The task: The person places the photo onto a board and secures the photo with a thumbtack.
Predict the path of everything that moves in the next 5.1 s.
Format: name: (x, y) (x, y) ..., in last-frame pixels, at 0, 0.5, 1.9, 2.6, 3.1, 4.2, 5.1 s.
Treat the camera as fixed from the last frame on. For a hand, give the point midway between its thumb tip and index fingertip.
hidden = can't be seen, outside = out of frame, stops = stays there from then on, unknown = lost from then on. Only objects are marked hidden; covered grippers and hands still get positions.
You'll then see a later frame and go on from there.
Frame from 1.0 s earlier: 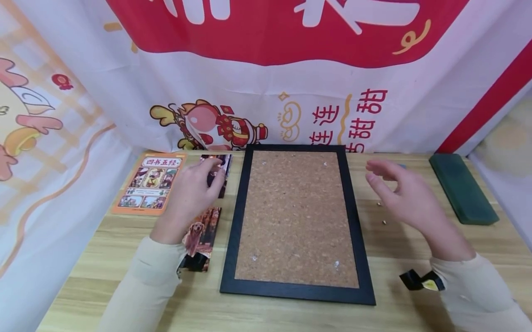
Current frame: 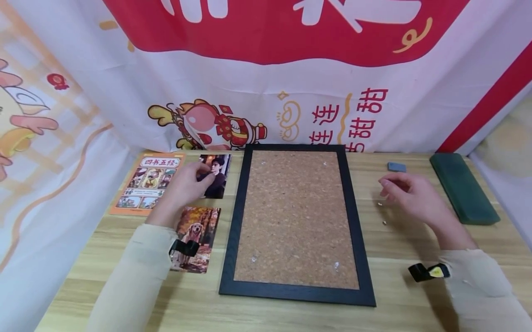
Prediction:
photo of a man in a dark sweater: (212, 176) (211, 176) (210, 173) (209, 170) (226, 170) (272, 172) (287, 176)
small metal thumbtack: (379, 204) (379, 203) (378, 202) (378, 196) (374, 188) (352, 177) (324, 170)
left hand: (209, 171) (203, 171) (195, 170) (191, 164) (209, 160) (254, 162) (273, 167)
right hand: (374, 181) (374, 198) (373, 200) (375, 194) (371, 188) (350, 178) (322, 170)

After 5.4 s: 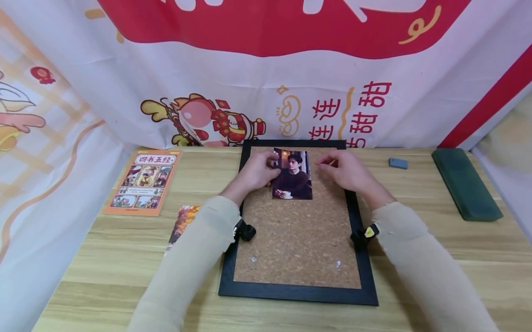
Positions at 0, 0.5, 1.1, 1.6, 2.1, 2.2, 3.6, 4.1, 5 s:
small metal thumbtack: (317, 164) (303, 155) (293, 150) (290, 149) (289, 149) (288, 149) hidden hidden hidden
left hand: (275, 164) (277, 162) (279, 163) (278, 163) (279, 163) (279, 163) (279, 163) (279, 163) (262, 157)
right hand: (314, 165) (300, 156) (291, 149) (287, 149) (286, 149) (286, 149) (290, 152) (292, 151) (298, 153)

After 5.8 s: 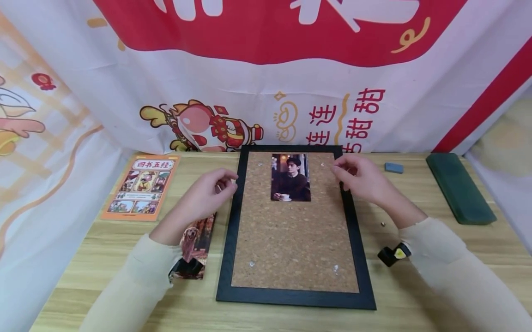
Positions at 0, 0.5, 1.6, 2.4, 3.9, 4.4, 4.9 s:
photo of a golden retriever: (194, 244) (194, 244) (194, 244) (184, 248) (181, 247) (183, 247) (185, 243)
left hand: (233, 181) (212, 198) (187, 221) (183, 231) (177, 233) (171, 230) (173, 222)
right hand: (327, 169) (350, 184) (377, 213) (375, 221) (375, 223) (374, 218) (373, 214)

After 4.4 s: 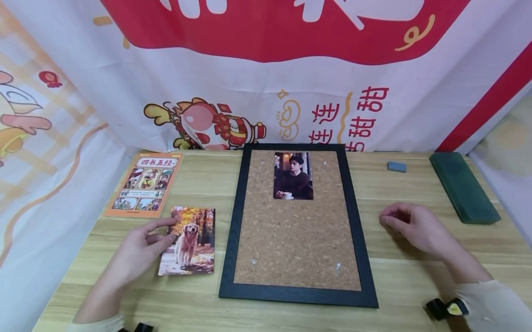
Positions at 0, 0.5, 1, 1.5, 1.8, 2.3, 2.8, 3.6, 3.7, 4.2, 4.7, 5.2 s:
photo of a golden retriever: (189, 241) (193, 236) (213, 233) (233, 232) (246, 231) (264, 231) (282, 235) (294, 236) stops
small metal thumbtack: (381, 219) (379, 214) (373, 209) (366, 205) (360, 204) (348, 203) (332, 203) (304, 205) (301, 205) (294, 202) stops
left hand: (174, 227) (176, 219) (192, 214) (214, 212) (227, 212) (247, 214) (266, 217) (277, 220) stops
right hand: (376, 216) (375, 213) (369, 209) (362, 206) (356, 205) (344, 204) (328, 205) (301, 205) (298, 206) (290, 204) stops

